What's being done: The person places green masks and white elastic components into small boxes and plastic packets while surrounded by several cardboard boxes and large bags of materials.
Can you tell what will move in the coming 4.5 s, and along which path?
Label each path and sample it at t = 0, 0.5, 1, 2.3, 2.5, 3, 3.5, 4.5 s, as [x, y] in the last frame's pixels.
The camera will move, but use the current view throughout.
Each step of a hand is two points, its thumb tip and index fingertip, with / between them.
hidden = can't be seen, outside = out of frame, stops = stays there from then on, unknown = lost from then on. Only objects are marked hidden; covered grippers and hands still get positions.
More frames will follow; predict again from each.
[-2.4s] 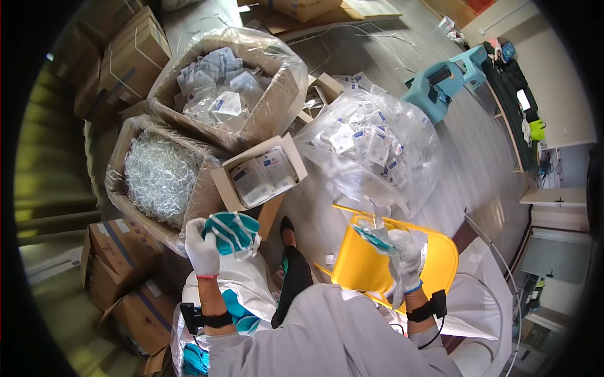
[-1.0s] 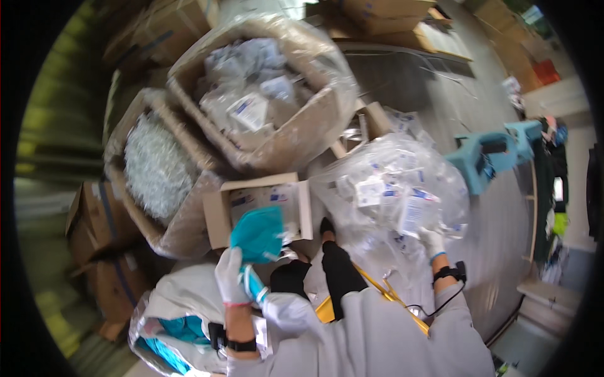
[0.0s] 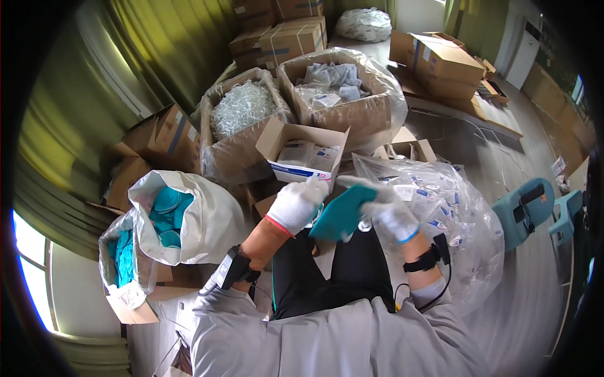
teal folded face mask: [316, 215] [290, 199] [267, 184] [336, 213] [346, 218] [361, 213] [312, 203] [260, 219]
teal folded face mask: [342, 213] [324, 182] [293, 180] [329, 204] [323, 217] [340, 208] hidden hidden
bunch of white elastic straps: hidden [330, 222] [330, 198] [351, 185] [377, 175] [330, 204] [336, 195] [395, 127]
left hand: [320, 196]/[320, 192] [327, 203]/[327, 189] [278, 180]/[285, 180] [337, 206]/[338, 210] [329, 223]/[326, 209] [331, 212]/[340, 219] [318, 209]/[316, 202] [267, 225]/[263, 218]
right hand: [362, 208]/[351, 192] [339, 189]/[335, 181] [355, 201]/[351, 199] [362, 170]/[364, 173] [391, 154]/[387, 157] [338, 210]/[324, 207] [325, 202]/[322, 192] [400, 114]/[394, 116]

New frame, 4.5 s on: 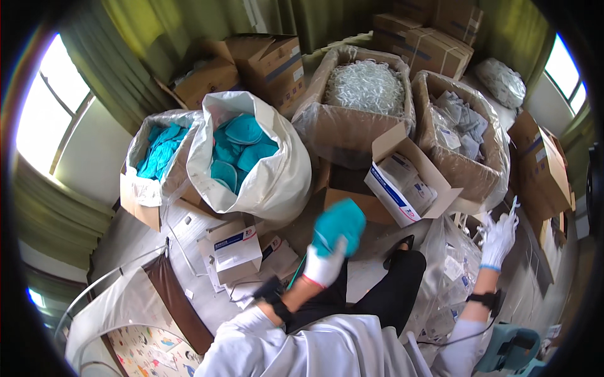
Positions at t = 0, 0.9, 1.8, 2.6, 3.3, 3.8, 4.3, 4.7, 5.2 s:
bunch of white elastic straps: [496, 221] [450, 245] [424, 275] [474, 294] [457, 280] [429, 283] [428, 342] [452, 296] [405, 314]
left hand: [344, 237]/[344, 227] [417, 259]/[432, 231] [427, 274]/[414, 290] [390, 249]/[391, 254] [442, 299]/[426, 308] [403, 293]/[403, 288] [388, 276]/[376, 276] [435, 294]/[425, 307] [394, 318]/[389, 312]
right hand: [508, 215]/[503, 211] [472, 228]/[462, 233] [430, 263]/[425, 265] [493, 278]/[490, 298] [467, 263]/[462, 270] [423, 286]/[422, 297] [423, 341]/[420, 345] [474, 275]/[467, 294] [404, 319]/[403, 325]

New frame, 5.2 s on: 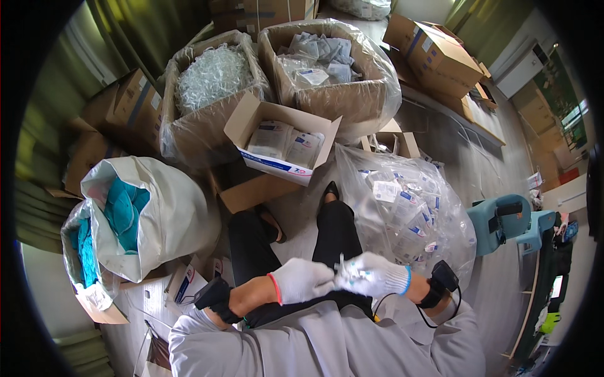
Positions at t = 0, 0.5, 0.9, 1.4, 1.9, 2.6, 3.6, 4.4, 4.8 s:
bunch of white elastic straps: [343, 275] [402, 252] [357, 230] [286, 210] [187, 75] hidden hidden hidden hidden
printed plastic mask packet: [270, 139] [270, 139] [270, 139] [270, 139] [270, 139] [269, 137] [319, 181] [322, 275] [325, 289]
left hand: [335, 286]/[327, 282] [250, 210]/[248, 216] [253, 186]/[249, 171] [287, 219]/[286, 215] [189, 77]/[192, 78] [285, 150]/[263, 138] [310, 212]/[331, 189] [326, 247]/[317, 244] [325, 257]/[310, 264]
right hand: [346, 282]/[349, 286] [390, 257]/[389, 263] [355, 221]/[348, 231] [292, 209]/[280, 212] [338, 222]/[327, 225] [338, 221]/[331, 224] [363, 168]/[345, 164] [334, 234]/[332, 230] [334, 256]/[335, 251]

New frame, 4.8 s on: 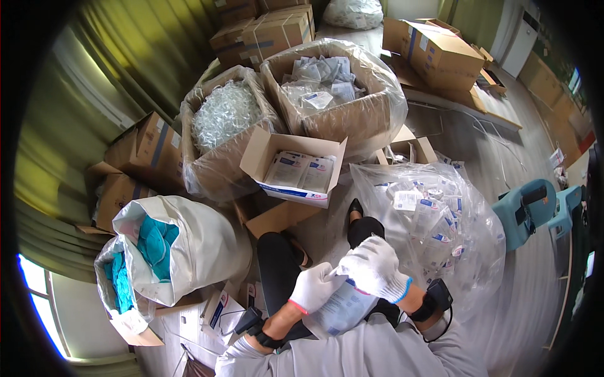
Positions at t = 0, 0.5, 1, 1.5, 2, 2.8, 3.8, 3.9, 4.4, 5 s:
printed plastic mask packet: [342, 303] [332, 268] [334, 257] [337, 284] [361, 248] [342, 229] [355, 225] [358, 222] [370, 219] [459, 229]
teal folded face mask: hidden hidden hidden hidden hidden [330, 233] [316, 264] [325, 262] [348, 257] [343, 242]
teal folded face mask: hidden hidden hidden hidden hidden hidden [352, 230] [356, 227] [374, 220] [387, 201]
left hand: [342, 274]/[329, 281] [333, 244]/[331, 243] [329, 264]/[321, 273] [336, 256]/[330, 255] [356, 265]/[352, 265] [327, 213]/[327, 204] [340, 230]/[342, 222] [349, 229]/[353, 219] [363, 222]/[367, 216] [361, 185]/[363, 185]
right hand: [347, 273]/[348, 268] [334, 229]/[343, 232] [371, 208]/[363, 211] [338, 247]/[345, 245] [371, 210]/[372, 213] [359, 254]/[359, 245] [372, 250]/[376, 242] [375, 251]/[378, 241] [394, 247]/[392, 234] [423, 232]/[429, 202]

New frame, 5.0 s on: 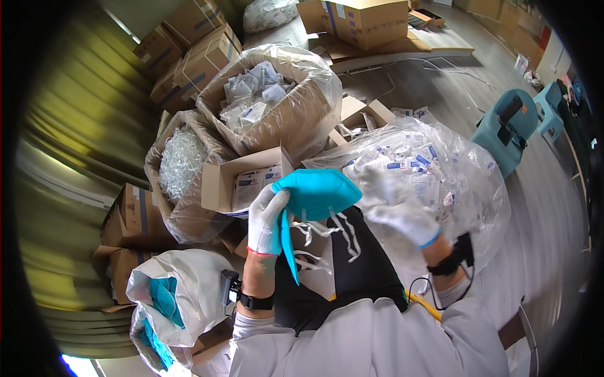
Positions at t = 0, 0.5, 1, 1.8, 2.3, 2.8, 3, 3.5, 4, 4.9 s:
teal folded face mask: [288, 247] [302, 226] hidden hidden [305, 228] [291, 229] [267, 225] [269, 228] [261, 236] [155, 313]
teal folded face mask: [318, 192] [328, 173] [289, 197] [309, 214] [275, 238] hidden hidden hidden hidden hidden
bunch of white elastic straps: [330, 231] [321, 233] [312, 235] [340, 180] [362, 179] [322, 230] [302, 242] [309, 255] [300, 255] [340, 204]
left hand: [282, 190]/[290, 186] [274, 210]/[284, 202] [264, 194]/[268, 188] [321, 219]/[312, 208] [279, 246]/[290, 276] [278, 254]/[290, 241] [269, 232]/[271, 226] [271, 232]/[274, 226] [271, 235]/[280, 232] [172, 284]/[176, 284]
right hand: [372, 208]/[371, 173] [345, 191]/[341, 183] [316, 210]/[306, 217] [339, 168]/[344, 173] [362, 166]/[352, 171] [306, 224]/[309, 217] [293, 227]/[288, 214] [295, 239]/[301, 249] [291, 252]/[296, 261] [349, 179]/[342, 189]

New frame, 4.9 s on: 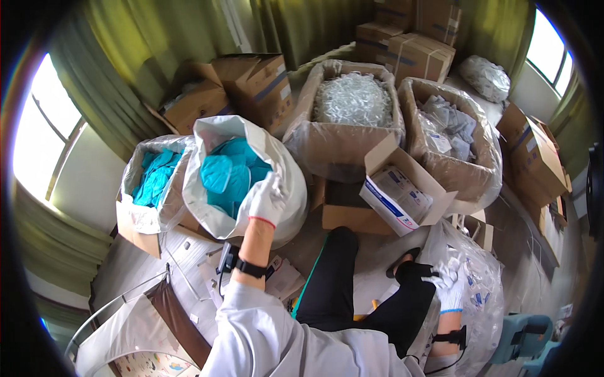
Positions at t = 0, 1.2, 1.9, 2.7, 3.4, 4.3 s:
bunch of white elastic straps: [444, 270] [440, 267] [431, 266] [418, 253] [474, 253] [455, 271]
left hand: [274, 175]/[276, 178] [413, 271]/[413, 270] [425, 275]/[424, 275] [416, 263]/[415, 274] [408, 272]/[409, 276] [441, 277]/[438, 292]
right hand: [466, 263]/[458, 265] [457, 242]/[449, 250] [422, 261]/[421, 264] [418, 254]/[423, 254] [478, 235]/[473, 236] [473, 243]/[467, 247]

